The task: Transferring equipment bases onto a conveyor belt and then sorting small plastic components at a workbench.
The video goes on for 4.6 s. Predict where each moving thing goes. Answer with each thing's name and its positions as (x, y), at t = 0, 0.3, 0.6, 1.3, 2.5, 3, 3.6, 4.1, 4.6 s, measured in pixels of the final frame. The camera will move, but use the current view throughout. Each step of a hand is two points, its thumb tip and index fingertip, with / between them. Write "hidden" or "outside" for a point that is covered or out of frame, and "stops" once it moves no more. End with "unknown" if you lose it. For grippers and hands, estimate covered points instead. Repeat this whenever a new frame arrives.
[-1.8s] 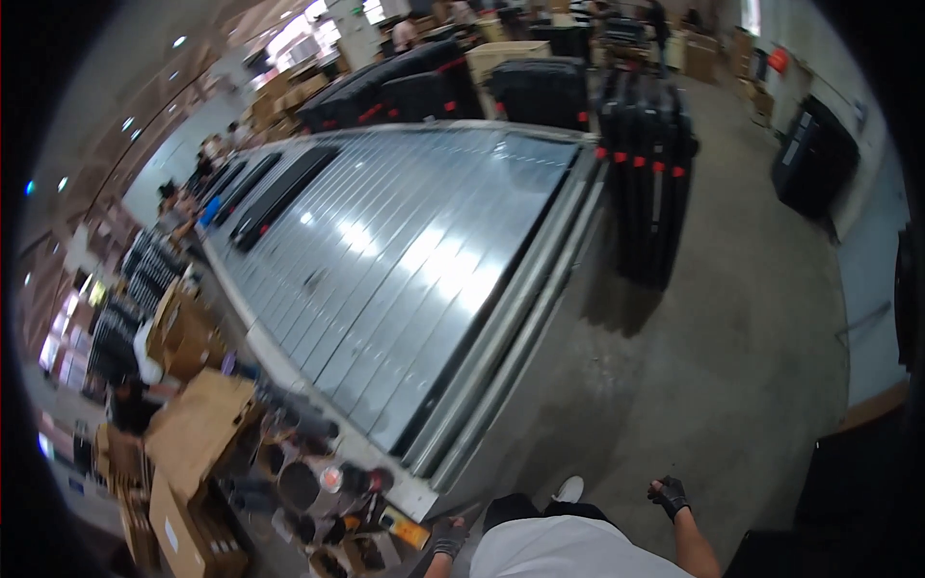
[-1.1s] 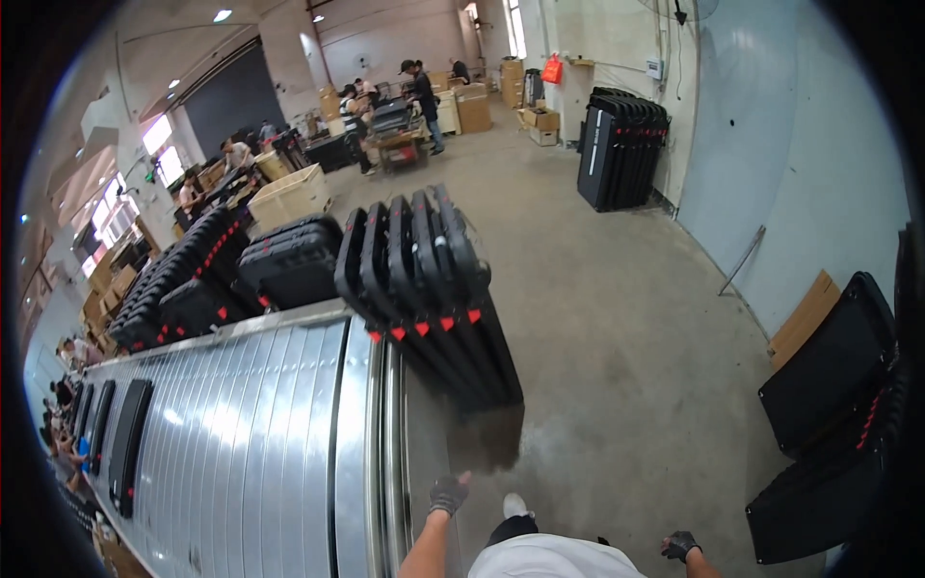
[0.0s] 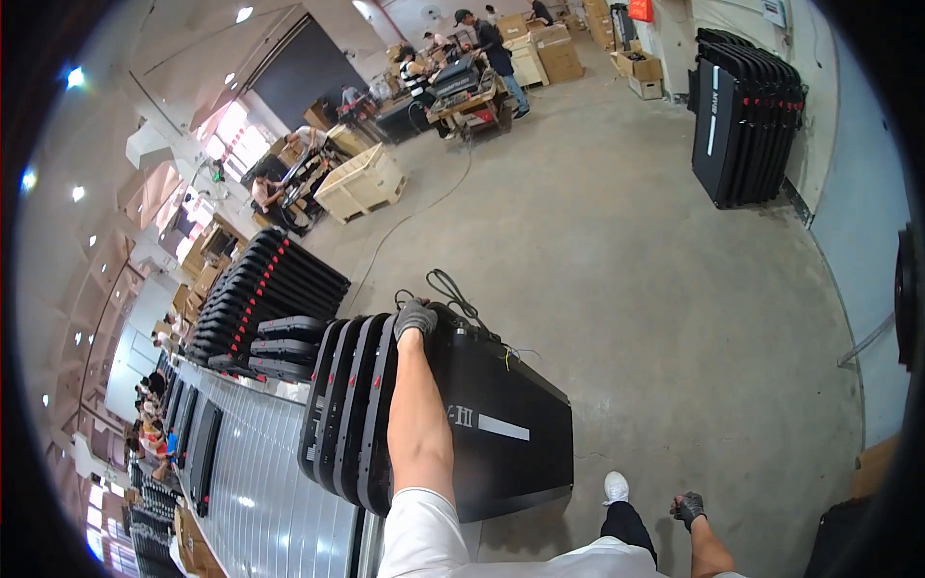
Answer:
black treadmill base with white stripe: (484, 422) (493, 437) (505, 475) (489, 567) outside outside outside outside (341, 569)
left hand: (432, 311)/(425, 298) (441, 330)/(436, 312) (455, 419)/(454, 380) outside outside outside outside outside outside
right hand: (675, 498)/(674, 500) (626, 419)/(630, 425) (522, 363)/(528, 348) (523, 570)/(522, 565) outside outside outside (403, 560)/(414, 568) (372, 549)/(377, 556)

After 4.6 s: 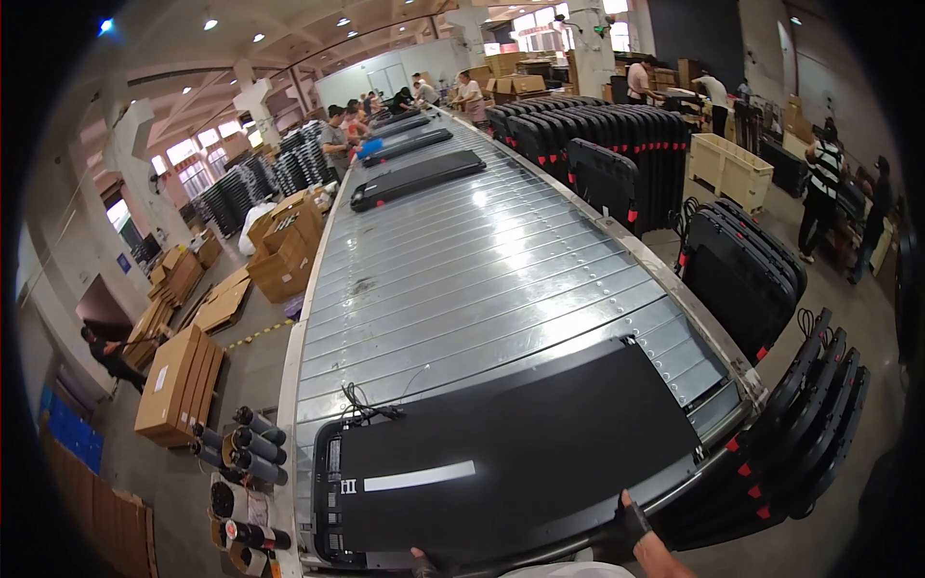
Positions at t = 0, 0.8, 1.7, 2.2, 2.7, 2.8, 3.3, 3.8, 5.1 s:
black treadmill base with white stripe: (513, 460) (445, 275) stops
black treadmill base with white stripe and blue wire: (817, 455) (817, 455) (817, 455) (778, 461) (781, 486) (793, 495) (767, 554) (730, 574) outside
left hand: (407, 548)/(431, 545) (553, 422)/(561, 419) (852, 436)/(856, 420) (850, 379)/(845, 368) (859, 407)/(853, 402) (862, 429)/(860, 418) unknown
right hand: (623, 491)/(597, 495) (568, 463)/(561, 457) outside unknown

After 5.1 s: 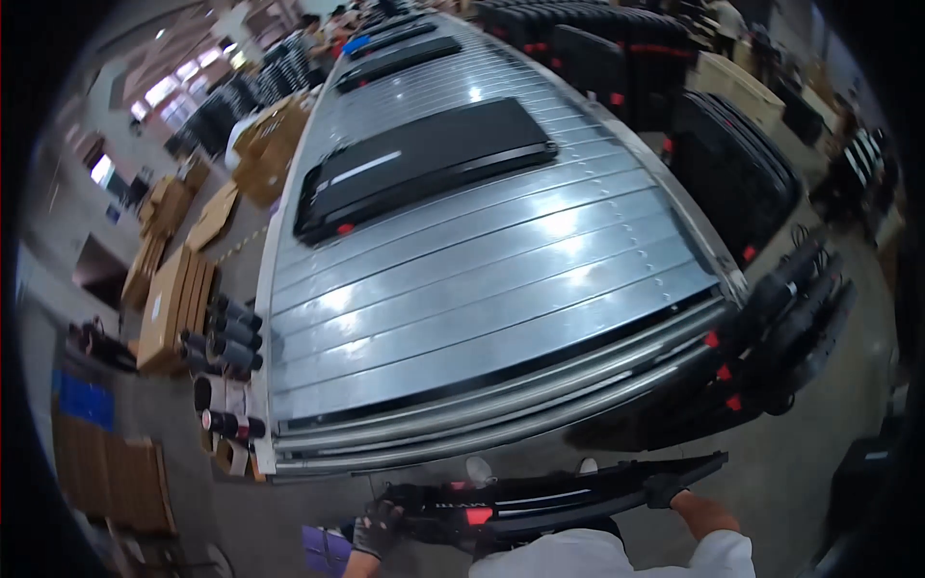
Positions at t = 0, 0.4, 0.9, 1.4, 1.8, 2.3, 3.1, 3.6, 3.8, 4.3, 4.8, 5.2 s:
black treadmill base with white stripe and blue wire: (528, 503) (435, 472) (419, 398) (466, 378) (460, 373) (476, 390) (463, 373) (464, 365) (470, 357) (473, 367) (477, 378) (469, 369)
left hand: (398, 528)/(400, 514) (255, 481)/(252, 470) (330, 424)/(333, 418) (363, 476)/(390, 466) (347, 470)/(374, 456) (369, 495)/(384, 478) (369, 477)/(379, 471) (366, 472)/(379, 465) (362, 463)/(382, 451) (361, 470)/(382, 458) (366, 481)/(388, 467) (362, 478)/(385, 465)
right hand: (648, 495)/(645, 488) (531, 494)/(561, 463) (463, 372)/(467, 368) (584, 438)/(572, 442) (581, 413)/(565, 413) (606, 437)/(586, 434) (598, 420)/(576, 415) (592, 415)/(575, 408) (593, 409)/(575, 405) (598, 420)/(579, 417) (603, 428)/(587, 422) (600, 420)/(583, 414)

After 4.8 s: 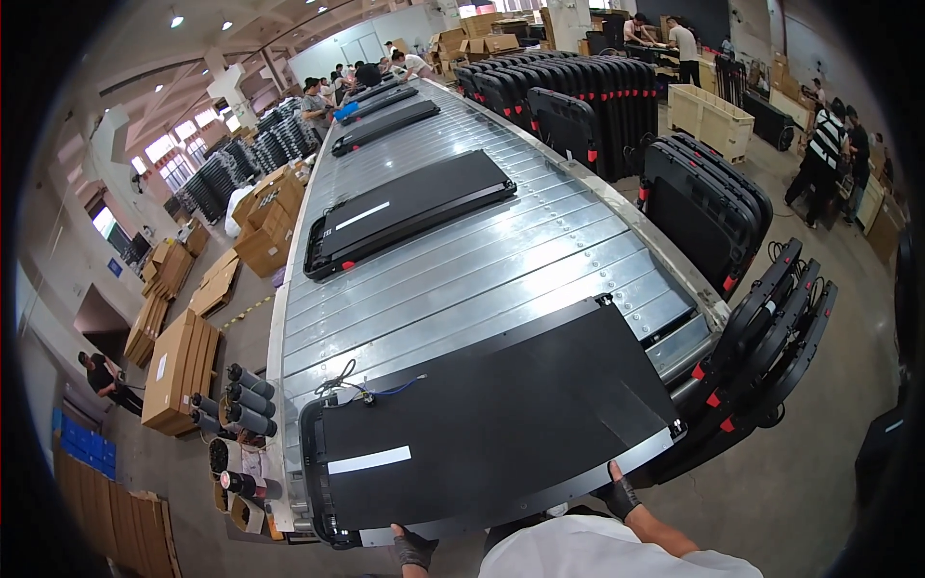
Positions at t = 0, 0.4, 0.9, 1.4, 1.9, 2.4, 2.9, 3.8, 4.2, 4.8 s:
black treadmill base with white stripe and blue wire: (494, 426) (487, 418) (490, 408) (493, 404) (488, 400) (485, 404) (490, 409) (477, 400) (483, 392) (481, 388)
left hand: (389, 524)/(410, 512) (385, 521)/(407, 509) (389, 507)/(410, 507) (392, 506)/(413, 497) (394, 504)/(416, 502) (395, 507)/(415, 501) (411, 505)/(432, 493) (406, 492)/(422, 488) (407, 477)/(426, 476) (402, 473)/(422, 470)
right hand: (615, 463)/(600, 459) (612, 456)/(595, 453) (608, 444)/(588, 447) (613, 439)/(588, 443) (613, 438)/(588, 444) (613, 437)/(591, 438) (598, 443)/(577, 448) (569, 426)/(554, 446) (570, 418)/(555, 436) (568, 422)/(562, 428)

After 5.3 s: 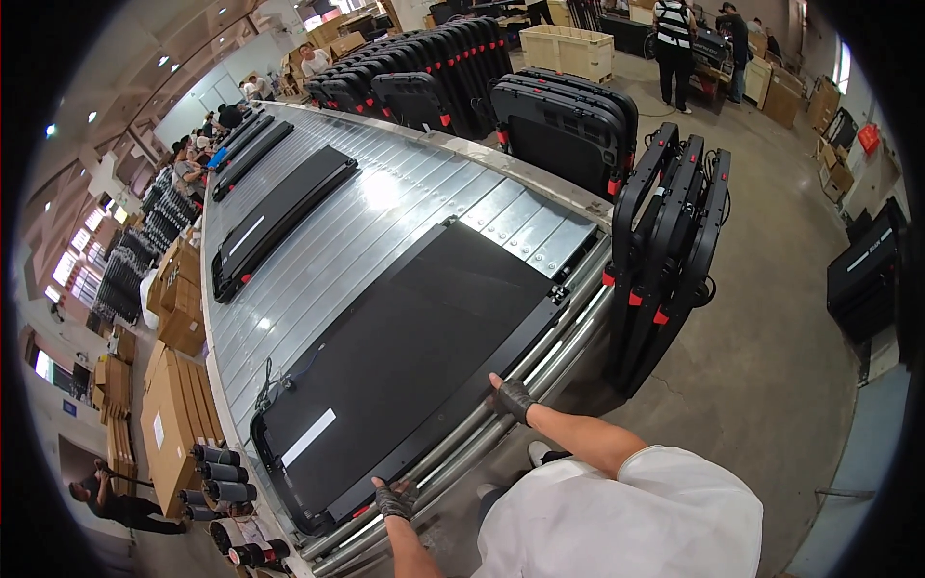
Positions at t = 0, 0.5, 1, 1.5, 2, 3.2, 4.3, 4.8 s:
black treadmill base with white stripe and blue wire: (405, 367) (375, 353) stops
left hand: (370, 474)/(394, 477) (406, 506)/(426, 510) (429, 503)/(450, 503) (440, 498)/(455, 503) (477, 556)/(477, 558) outside (288, 577)/(277, 575) outside/(282, 572)
right hand: (493, 375)/(493, 393) (564, 418)/(571, 429) (564, 426)/(568, 431) (576, 436)/(581, 438) (534, 465)/(540, 465) outside outside outside

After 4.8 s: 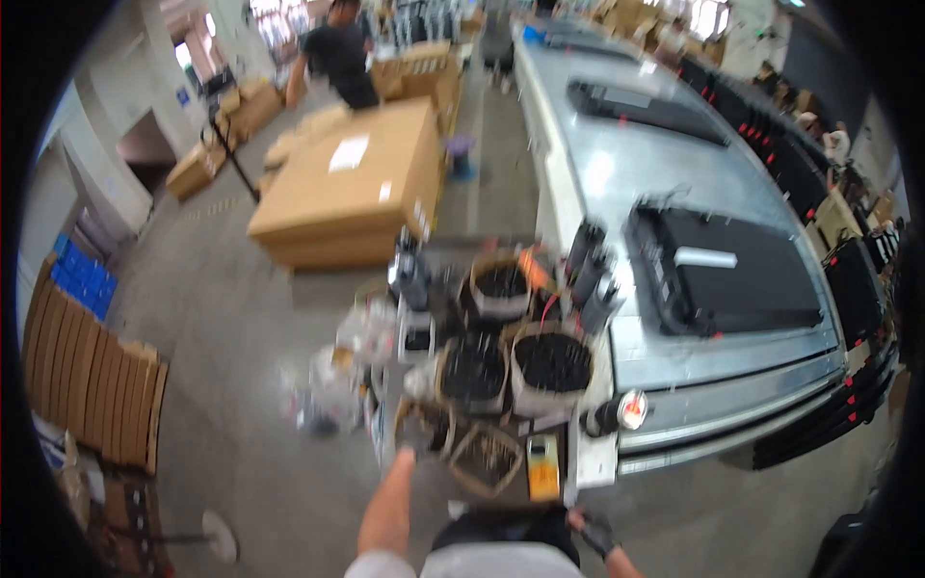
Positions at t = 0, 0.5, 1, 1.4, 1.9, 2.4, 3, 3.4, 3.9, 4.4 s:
left hand: (440, 428)/(430, 413) (444, 431)/(437, 405) (454, 435)/(454, 425) (450, 433)/(453, 422) (441, 417)/(443, 411) (439, 419)/(439, 411) (458, 445)/(461, 436) (464, 447)/(463, 441) (471, 454)/(469, 449) (476, 453)/(472, 449)
right hand: (572, 517)/(571, 519) (534, 516)/(533, 517) (494, 482)/(488, 466) (488, 483)/(474, 459) (489, 461)/(479, 457) (488, 450)/(482, 446) (487, 450)/(479, 439) (488, 453)/(482, 444) (485, 453)/(484, 439) (485, 451)/(484, 436)

